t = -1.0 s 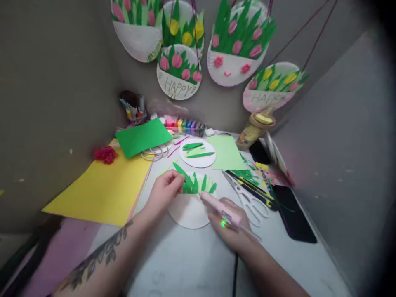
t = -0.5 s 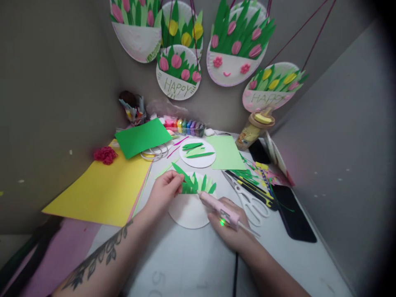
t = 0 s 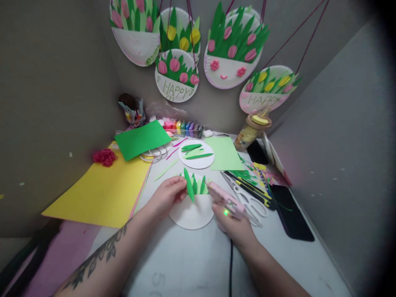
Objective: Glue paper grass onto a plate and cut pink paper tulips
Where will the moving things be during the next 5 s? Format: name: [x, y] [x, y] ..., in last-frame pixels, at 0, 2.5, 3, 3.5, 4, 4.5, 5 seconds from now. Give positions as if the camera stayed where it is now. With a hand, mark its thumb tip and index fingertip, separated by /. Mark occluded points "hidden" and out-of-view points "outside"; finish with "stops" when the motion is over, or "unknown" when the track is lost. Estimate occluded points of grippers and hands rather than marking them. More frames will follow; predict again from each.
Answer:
pink hot glue gun: [228, 202] hidden [200, 175] [199, 175] [209, 168] [237, 179] [235, 188]
left hand: [190, 181]/[184, 191] [205, 226]/[201, 209] [204, 223]/[200, 206] [204, 223]/[199, 206] [204, 223]/[199, 207] [200, 220]/[200, 216] [193, 220]/[198, 218]

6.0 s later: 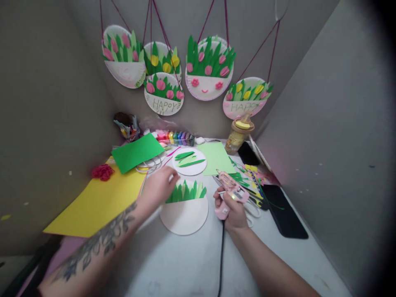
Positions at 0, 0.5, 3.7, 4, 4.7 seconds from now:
pink hot glue gun: [231, 190] [228, 191] [209, 211] [214, 208] [227, 202]
green paper grass blade: hidden [188, 154] [177, 190] stops
left hand: [177, 177]/[176, 178] [186, 155]/[182, 154] [182, 188]/[178, 191] stops
right hand: [223, 192]/[220, 191] [220, 193]/[215, 192] [200, 222]/[190, 206] unknown

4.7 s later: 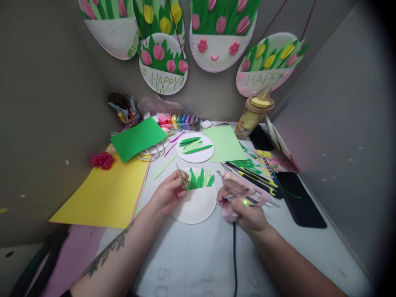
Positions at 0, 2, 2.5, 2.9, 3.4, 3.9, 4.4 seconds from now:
pink hot glue gun: [241, 192] hidden [233, 182] [232, 183] [231, 184] stops
green paper grass blade: [183, 178] [191, 189] [193, 186] [196, 173] [200, 176] [203, 178] [202, 179]
left hand: [188, 179]/[184, 179] [193, 185]/[190, 188] [192, 180]/[188, 185] [194, 172]/[194, 177] [199, 179]/[198, 186] [198, 187]/[200, 192] [199, 186]/[197, 193]

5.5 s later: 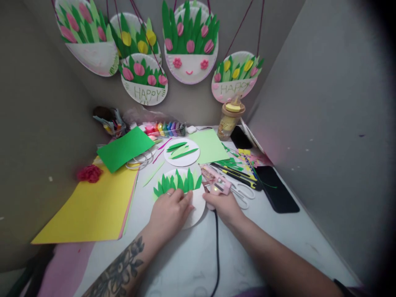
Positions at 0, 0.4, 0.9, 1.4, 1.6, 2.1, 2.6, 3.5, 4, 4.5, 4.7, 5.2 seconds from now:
pink hot glue gun: [217, 181] [216, 181] [216, 180] [216, 180] [213, 180] [216, 181] [227, 185] [230, 197] [227, 196] [229, 192] [233, 185] [217, 178]
paper plate basket with green grass: [180, 196] [180, 196] [181, 198] [179, 198] [178, 197] [179, 195] [180, 183] [179, 181] [180, 178] [181, 177] [188, 177] [179, 193]
left hand: [190, 205]/[190, 194] [192, 212]/[192, 195] [182, 199]/[183, 193] [196, 215]/[191, 199] [197, 211]/[189, 206] [191, 224]/[186, 192] [172, 194]/[180, 187] [162, 189]/[166, 195] [167, 187]/[165, 190] [164, 191]/[163, 195] [159, 187]/[153, 182] [155, 200]/[149, 209]
right hand: [203, 194]/[203, 186] [202, 196]/[202, 183] [203, 194]/[202, 187] [205, 191]/[205, 185] [204, 193]/[205, 187] [204, 191]/[204, 185] [208, 189]/[213, 181] [211, 193]/[211, 190] [212, 192]/[212, 188] [213, 190]/[215, 184] [214, 187]/[218, 177] [204, 188]/[205, 178]

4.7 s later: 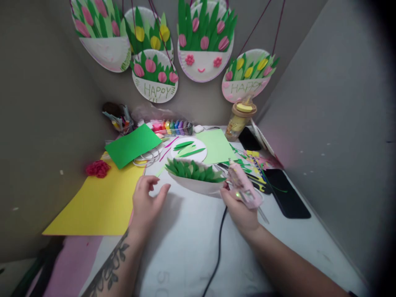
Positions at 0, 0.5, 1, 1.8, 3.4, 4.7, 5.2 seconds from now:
pink hot glue gun: [243, 186] [225, 178] [225, 179] [224, 176] [226, 186] [215, 200] [215, 202]
paper plate basket with green grass: [196, 177] [186, 192] [185, 194] stops
green paper grass blade: hidden hidden hidden [184, 142] [176, 172] [185, 189] [182, 186]
left hand: [167, 185]/[161, 180] [163, 198]/[156, 207] [160, 197]/[152, 209] [183, 146]/[178, 143] [185, 177]/[181, 177] [187, 182]/[187, 191] [185, 181]/[184, 188]
right hand: [223, 187]/[227, 177] [212, 188]/[213, 177] [212, 189]/[212, 180] [215, 185]/[212, 183] [213, 192]/[212, 190] [204, 212]/[202, 204] [205, 214]/[204, 209]

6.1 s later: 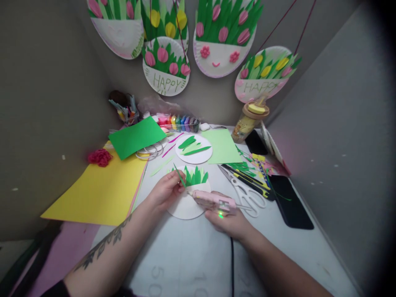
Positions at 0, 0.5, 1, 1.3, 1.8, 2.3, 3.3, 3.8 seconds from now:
pink hot glue gun: [216, 202] [230, 182] [231, 184] [228, 182] [228, 184] [229, 184] [228, 184] [225, 181]
green paper grass blade: [180, 177] [180, 190] [187, 176] [197, 172] [203, 174] [204, 177] [204, 177] hidden
left hand: [183, 173]/[182, 179] [184, 183]/[180, 188] [189, 175]/[181, 180] [197, 170]/[191, 178] [203, 176]/[196, 183] [203, 183]/[197, 189] [201, 183]/[199, 186] [205, 213]/[204, 197]
right hand: [206, 211]/[204, 205] [214, 191]/[217, 181] [212, 193]/[215, 187] stops

